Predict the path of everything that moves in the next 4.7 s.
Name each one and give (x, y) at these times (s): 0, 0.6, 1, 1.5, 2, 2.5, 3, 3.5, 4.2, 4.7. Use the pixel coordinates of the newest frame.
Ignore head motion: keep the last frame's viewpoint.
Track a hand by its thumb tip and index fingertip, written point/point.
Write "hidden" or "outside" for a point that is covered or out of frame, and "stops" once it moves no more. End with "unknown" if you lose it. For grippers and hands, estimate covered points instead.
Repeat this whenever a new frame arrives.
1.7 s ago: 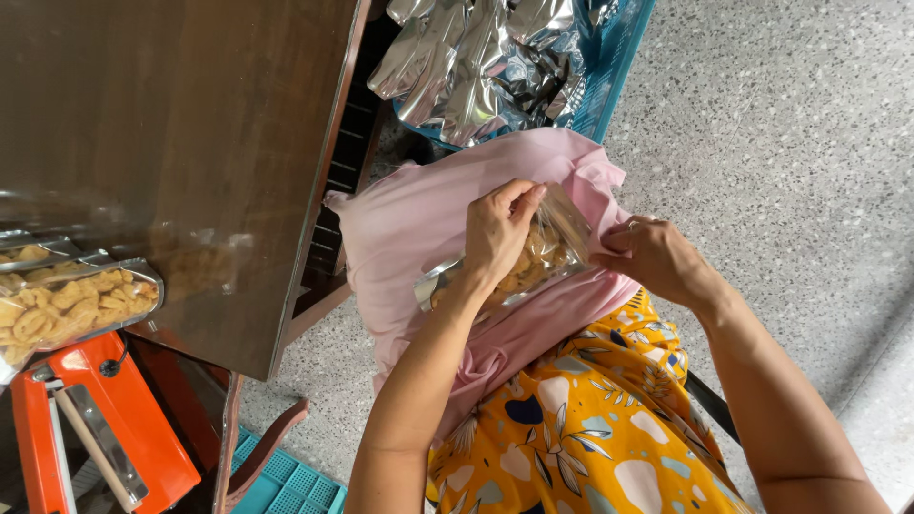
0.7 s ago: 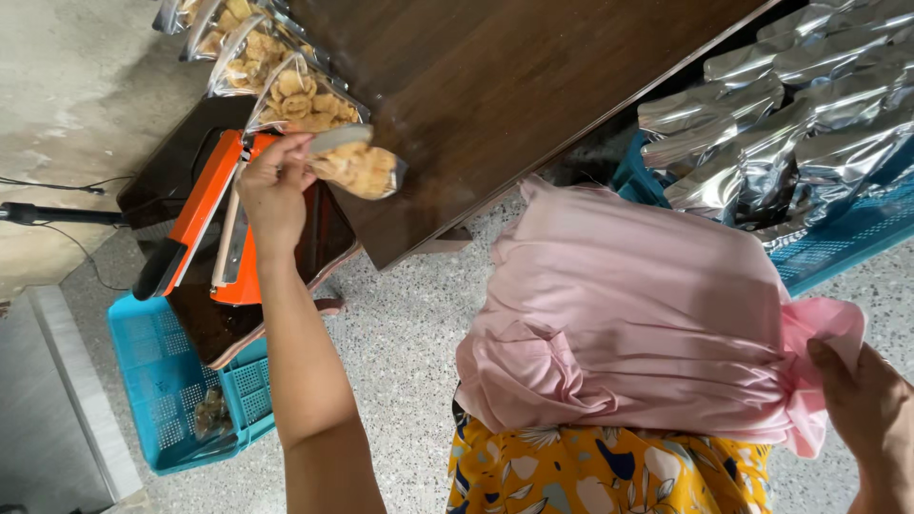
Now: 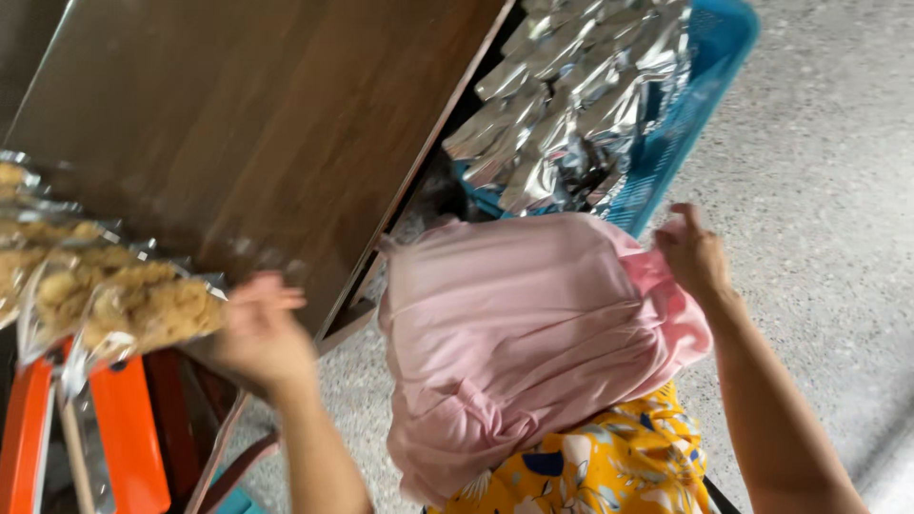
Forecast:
pink cloth: (528, 336) (534, 297) (534, 297) (534, 297) (534, 297) (534, 338) (559, 340) (530, 314) (576, 332) (527, 347)
clear and foil pouch of chips: hidden (596, 111) (609, 117) (624, 233) (521, 275) (521, 287) (552, 274) (517, 314) (566, 261) (537, 276)
left hand: (268, 285)/(269, 290) (471, 233)/(468, 230) (469, 229)/(465, 228) (559, 273)/(532, 225) (459, 288)/(463, 280) (451, 290)/(450, 272) (480, 280)/(483, 269) (512, 296)/(513, 281) (502, 280)/(511, 279) (503, 279)/(509, 275)
right hand: (659, 232)/(674, 208) (616, 103)/(590, 85) (616, 144)/(623, 125) (618, 281)/(621, 268) (694, 204)/(674, 211) (682, 227)/(692, 255) (817, 266)/(778, 251) (525, 316)/(512, 283) (770, 300)/(756, 274) (574, 319)/(573, 281)

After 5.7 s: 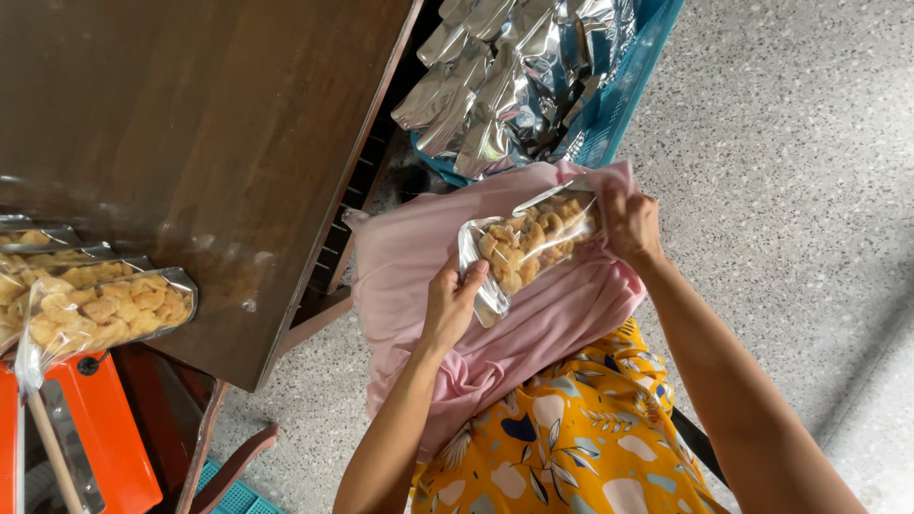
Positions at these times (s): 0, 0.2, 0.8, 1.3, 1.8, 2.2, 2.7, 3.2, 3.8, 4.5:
pink cloth: (507, 317) (522, 299) (493, 271) (498, 320) (506, 327) (525, 309) (510, 307) (510, 309) (507, 312) (509, 322)
clear and foil pouch of chips: (531, 243) (544, 224) (494, 295) (522, 246) (521, 253) (519, 226) (509, 223) (508, 225) (512, 233) (490, 265)
left hand: (486, 261)/(490, 257) (487, 268)/(489, 252) (494, 314)/(496, 306) (448, 259)/(457, 255) (487, 276)/(498, 281) (482, 251)/(490, 251) (469, 243)/(476, 245) (482, 239)/(487, 236) (475, 251)/(484, 251) (486, 272)/(492, 264)
right hand: (599, 190)/(595, 187) (731, 203)/(698, 186) (501, 284)/(508, 267) (585, 202)/(580, 202) (581, 199)/(581, 209) (718, 233)/(696, 228) (583, 295)/(570, 270) (584, 319)/(570, 316) (569, 281)/(562, 282) (513, 260)/(505, 235)

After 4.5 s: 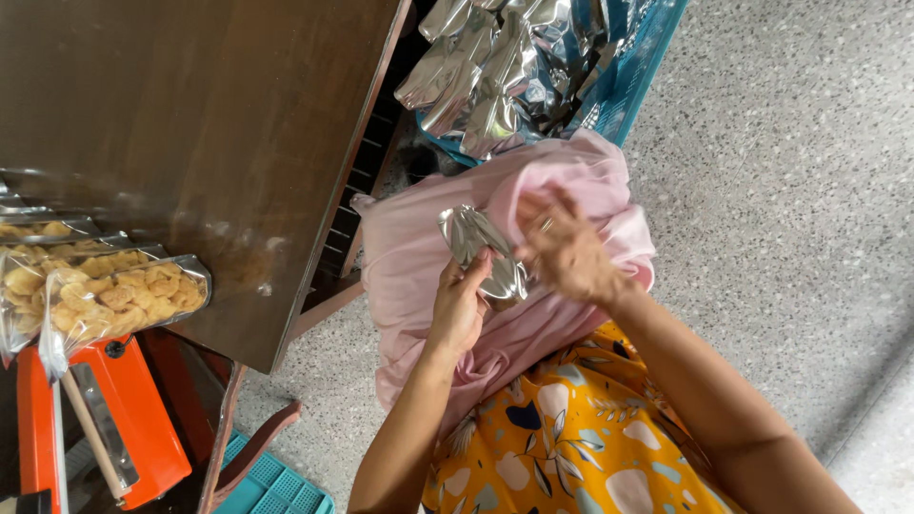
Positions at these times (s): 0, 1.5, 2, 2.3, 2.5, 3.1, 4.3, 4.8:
pink cloth: (511, 307) (495, 316) (493, 322) (494, 323) (493, 323) (497, 324) (526, 311) (510, 307)
clear and foil pouch of chips: (488, 250) (525, 251) (525, 254) (526, 256) (523, 256) stops
left hand: (484, 257)/(491, 249) (552, 199)/(555, 196) (552, 195)/(554, 187) (545, 191)/(550, 183) (533, 189)/(539, 181) (529, 193)/(537, 177) (559, 193)/(528, 173) (552, 193)/(536, 167)
right hand: (511, 244)/(502, 219) (594, 230)/(593, 217) (600, 254)/(597, 241) (569, 200)/(567, 190) (551, 192)/(551, 180) (548, 187)/(546, 175) (736, 221)/(670, 215) (561, 219)/(574, 196)

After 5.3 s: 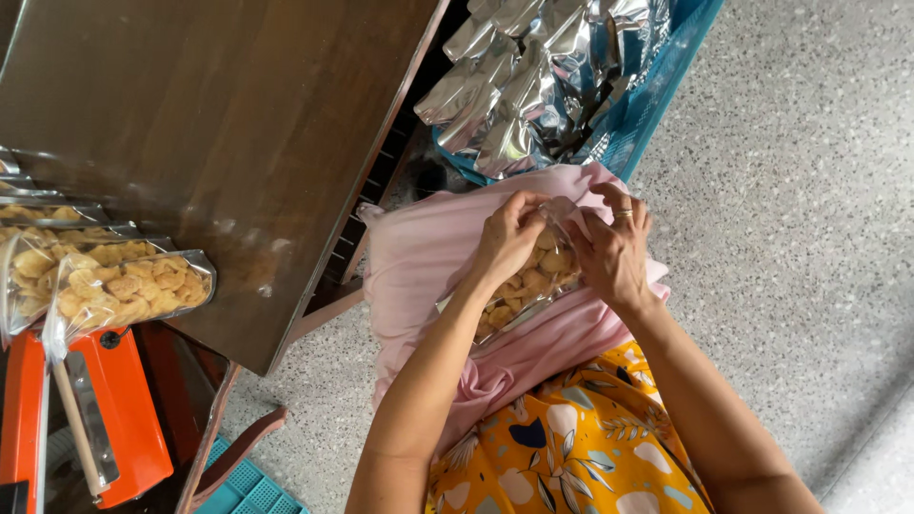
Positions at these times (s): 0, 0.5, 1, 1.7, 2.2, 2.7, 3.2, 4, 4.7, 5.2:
pink cloth: (500, 343) (498, 343) (502, 337) (510, 337) (519, 281) (518, 269) (522, 307) (518, 295) stops
clear and foil pouch of chips: (524, 278) (531, 278) (530, 280) (523, 286) (320, 307) (171, 312) (179, 284) stops
clear and foil pouch of chips: hidden hidden hidden hidden hidden hidden hidden (624, 36) (682, 58) (541, 231)
left hand: (545, 214)/(548, 200) (550, 209)/(552, 205) (556, 204)/(557, 204) (576, 246)/(585, 229) (269, 327)/(262, 294) (113, 356)/(89, 333) (225, 286)/(219, 287) (453, 215)/(451, 207) (478, 168)/(458, 143) (487, 226)/(489, 209)
right hand: (567, 226)/(575, 217) (567, 224)/(568, 212) (570, 228)/(573, 217) (603, 297)/(608, 281) (702, 225)/(703, 227) (672, 214)/(679, 218) (694, 203)/(711, 205) (612, 35)/outside (741, 18)/(735, 13) (641, 155)/(626, 146)

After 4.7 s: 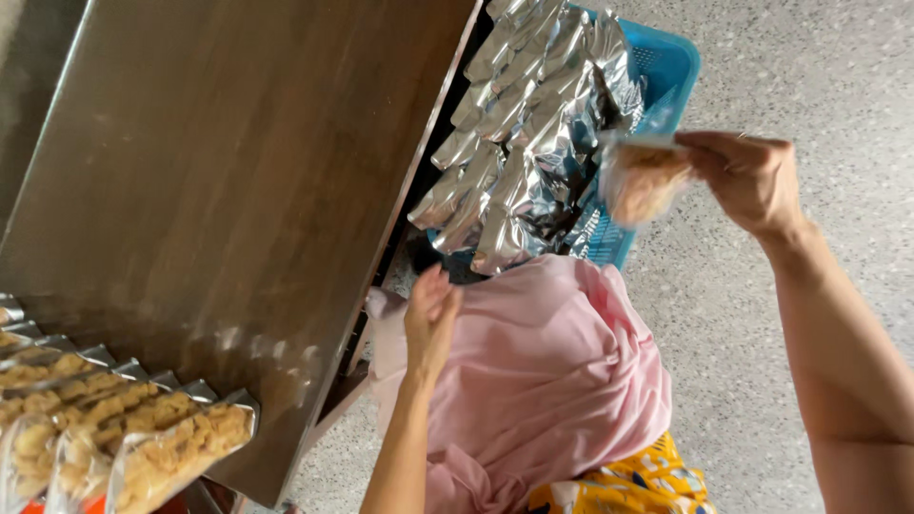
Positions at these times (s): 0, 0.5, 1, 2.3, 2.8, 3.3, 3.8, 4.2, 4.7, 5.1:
pink cloth: (528, 378) (528, 378) (543, 405) (567, 400) (520, 407) (537, 405) (538, 402) (516, 385) (517, 395) (527, 408)
clear and foil pouch of chips: (643, 178) (537, 362) (499, 355) (530, 333) (513, 360) (536, 342) (539, 333) (500, 332) (503, 330) (523, 329)
left hand: (467, 293)/(445, 267) (482, 364)/(483, 343) (418, 378)/(440, 375) (472, 369)/(475, 361) (486, 383)/(489, 375) (480, 376)/(487, 376) (479, 357)/(486, 347) (477, 345)/(483, 334) (499, 348)/(510, 341) (493, 350)/(500, 345)
right hand: (689, 147)/(683, 140) (621, 264)/(606, 248) (724, 294)/(698, 259) (748, 378)/(721, 344) (551, 332)/(546, 319) (637, 364)/(636, 330) (663, 290)/(642, 290) (551, 397)/(563, 394) (562, 406)/(555, 400) (639, 398)/(626, 372)

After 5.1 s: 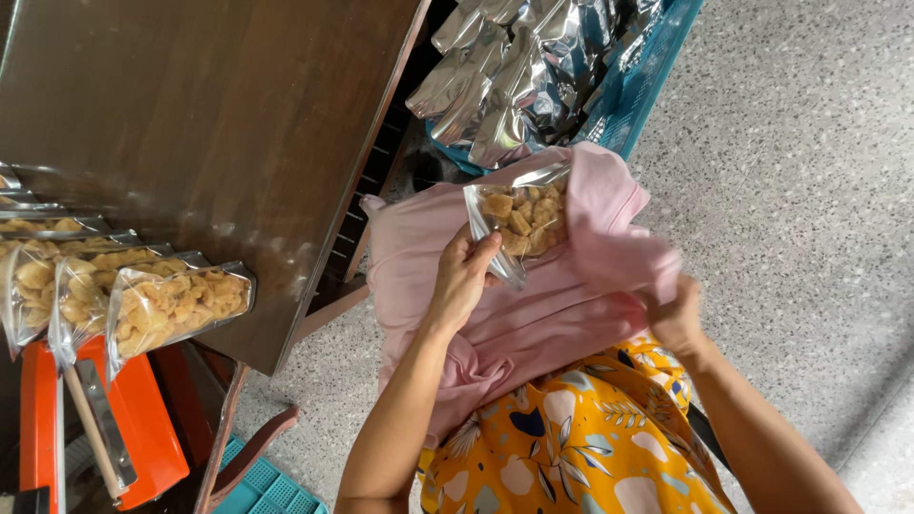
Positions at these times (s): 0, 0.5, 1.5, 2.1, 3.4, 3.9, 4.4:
pink cloth: (521, 300) (515, 312) (533, 275) (572, 294) (546, 326) (537, 255) (587, 276)
clear and foil pouch of chips: (524, 218) (491, 262) (513, 274) (534, 250) (546, 258) (532, 304) (537, 224)
left hand: (492, 237)/(499, 235) (475, 274)/(481, 270) (497, 279)/(502, 272) (498, 269)/(500, 259) (510, 288)/(514, 281) (537, 311)/(536, 293) (496, 243)/(484, 238)
right hand: (635, 288)/(624, 264) (521, 286)/(538, 255) (583, 303)/(596, 254) (795, 268)/(738, 257) (599, 202)/(581, 199) (693, 236)/(642, 250) (837, 211)/(814, 199)

